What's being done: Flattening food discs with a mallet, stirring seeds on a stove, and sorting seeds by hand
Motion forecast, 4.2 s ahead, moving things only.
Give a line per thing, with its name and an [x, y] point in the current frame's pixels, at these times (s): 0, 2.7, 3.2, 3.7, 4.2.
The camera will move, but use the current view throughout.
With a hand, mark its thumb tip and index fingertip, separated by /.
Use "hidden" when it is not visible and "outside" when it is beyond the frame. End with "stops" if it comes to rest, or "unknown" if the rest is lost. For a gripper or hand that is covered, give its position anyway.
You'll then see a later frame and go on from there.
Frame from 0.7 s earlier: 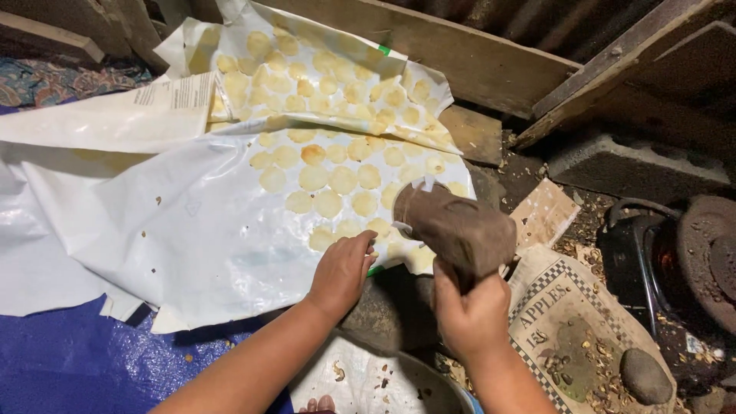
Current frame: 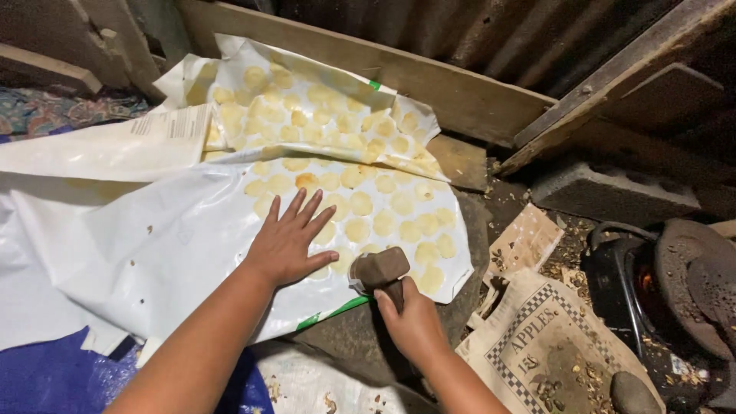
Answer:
wooden-handled mallet: [384, 276] [448, 228] stops
white plastic sheet with yellow discs: [253, 213] [481, 235] stops
slotted metal spatula: hidden outside [706, 317] stops
round grey stone: [633, 394] [633, 394] [633, 394] [629, 386] [597, 396]
right hand: [381, 292]/[403, 283] outside [593, 380]/[588, 346] [614, 394]/[624, 365] [590, 409]/[594, 378]

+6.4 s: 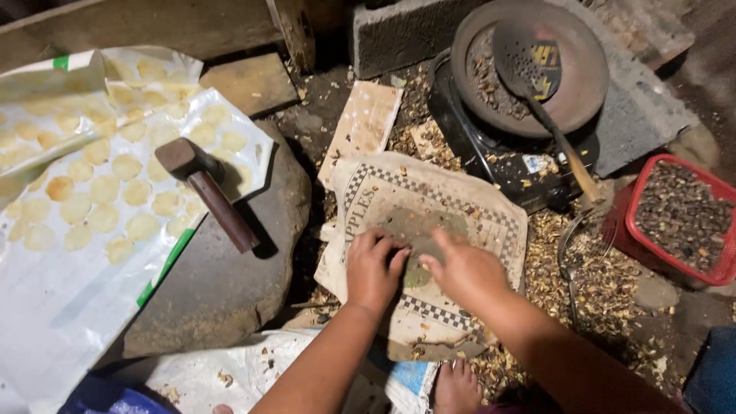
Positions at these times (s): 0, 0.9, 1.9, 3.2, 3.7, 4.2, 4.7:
round grey stone: [427, 248] [430, 252] [404, 240] [405, 238] [420, 228] [472, 231] [458, 238]
left hand: [406, 254]/[399, 250] [406, 254]/[397, 250] [390, 263]/[381, 238] [392, 254]/[382, 235] [396, 246]/[388, 232] [390, 241]/[393, 237] [389, 242]/[392, 238]
right hand: [425, 260]/[427, 234] [425, 257]/[426, 228] [405, 258]/[405, 227] [409, 253]/[404, 227] [418, 240]/[418, 214] [457, 239]/[461, 209] [409, 247]/[410, 246]

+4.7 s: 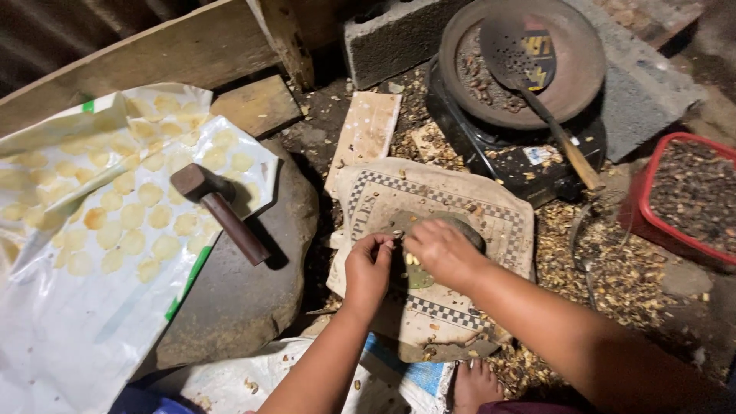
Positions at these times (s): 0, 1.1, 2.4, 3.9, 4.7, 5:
handful of pale seed kernels: [412, 260] [412, 260] [411, 260] [360, 288] hidden hidden
left hand: [389, 246]/[393, 241] [435, 289]/[430, 279] [402, 278]/[405, 271] [362, 261]/[375, 263] [268, 190]/[283, 187] [44, 253]/[78, 244]
right hand: [408, 249]/[410, 248] [435, 261]/[443, 290] [427, 271]/[425, 267] [436, 237]/[435, 236] [307, 216]/[301, 200] [223, 219]/[250, 193]

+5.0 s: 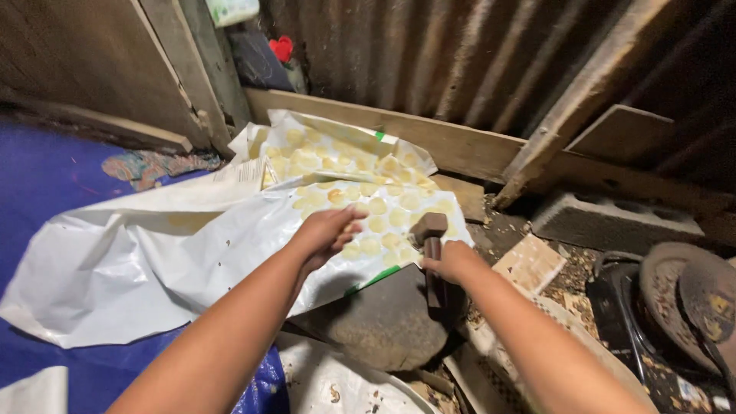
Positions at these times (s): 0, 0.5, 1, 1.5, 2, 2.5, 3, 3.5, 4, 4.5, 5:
wooden-handled mallet: [432, 247] [424, 244] [379, 268] [424, 223] [382, 247] [396, 235] [363, 250] [330, 247] [360, 178] [329, 219] [325, 167]
white plastic sheet with yellow discs: [265, 224] [265, 224] [265, 224] [265, 224] [275, 235] [272, 232] [263, 231] [255, 231] stops
handful of pale seed kernels: hidden hidden hidden hidden [340, 301] [324, 286] [309, 272] [296, 259] [330, 256] hidden hidden
left hand: [355, 210]/[361, 215] [344, 273]/[348, 267] [346, 265]/[349, 257] [366, 271]/[364, 271] [339, 303]/[342, 301] [351, 275]/[350, 273] [311, 252]/[316, 245] [296, 257]/[299, 250] [325, 258]/[326, 254] [290, 251]/[295, 255] [305, 244]/[306, 238]
right hand: [426, 258]/[446, 254] [420, 256]/[431, 259] [384, 285]/[397, 280] [410, 254]/[413, 258] [378, 264]/[391, 264] [389, 270]/[391, 263] [364, 265]/[371, 271] [333, 262]/[352, 258] [337, 216]/[343, 230] [327, 241]/[346, 243] [317, 195]/[326, 207]

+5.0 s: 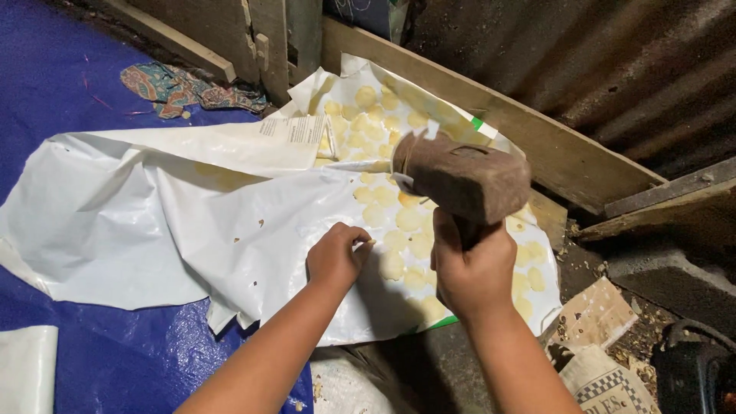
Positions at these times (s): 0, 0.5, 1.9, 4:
wooden-handled mallet: [463, 187] [388, 219] outside hidden
white plastic sheet with yellow discs: [305, 213] [305, 213] [336, 220] [359, 278]
left hand: [365, 251]/[367, 243] [325, 257]/[338, 240] [255, 182]/[255, 135] [115, 205]/[100, 212]
right hand: [432, 220]/[439, 239] [383, 244]/[403, 249] outside [577, 343]/[574, 363]

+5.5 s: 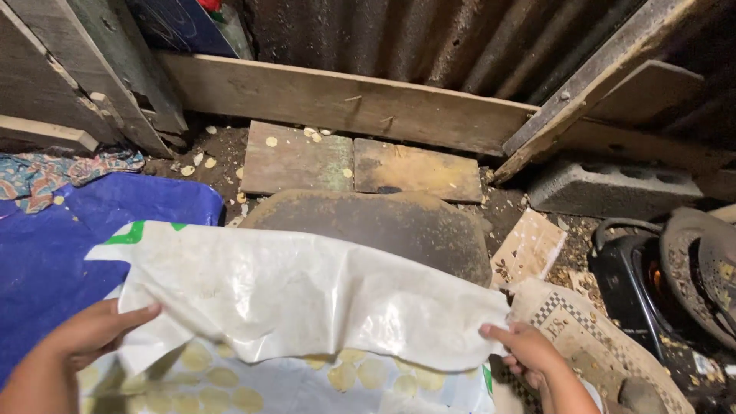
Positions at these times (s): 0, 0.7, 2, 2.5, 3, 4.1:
white plastic sheet with yellow discs: [299, 339] [278, 246] [284, 330] [284, 330] [275, 317] [280, 294]
left hand: [144, 311]/[149, 320] [94, 109]/[110, 125] unknown
right hand: [487, 334]/[497, 347] [442, 165]/[471, 143] outside outside [463, 368]/[476, 347] [438, 399]/[430, 376]

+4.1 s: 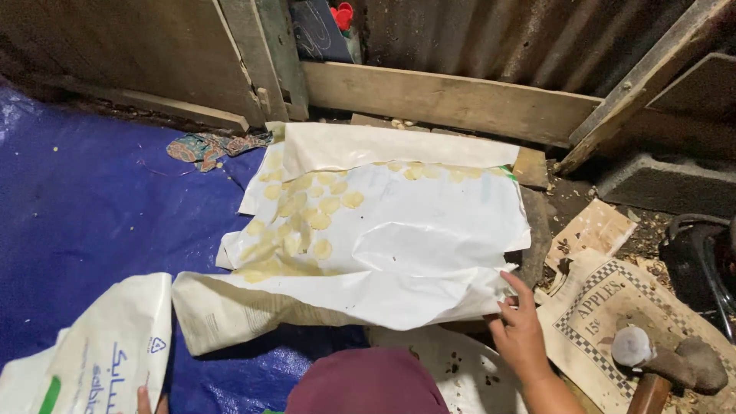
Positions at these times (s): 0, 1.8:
folded white printed plastic bag: [101, 351] [176, 285]
right hand: [494, 316]/[488, 300] [659, 349]/[647, 363]

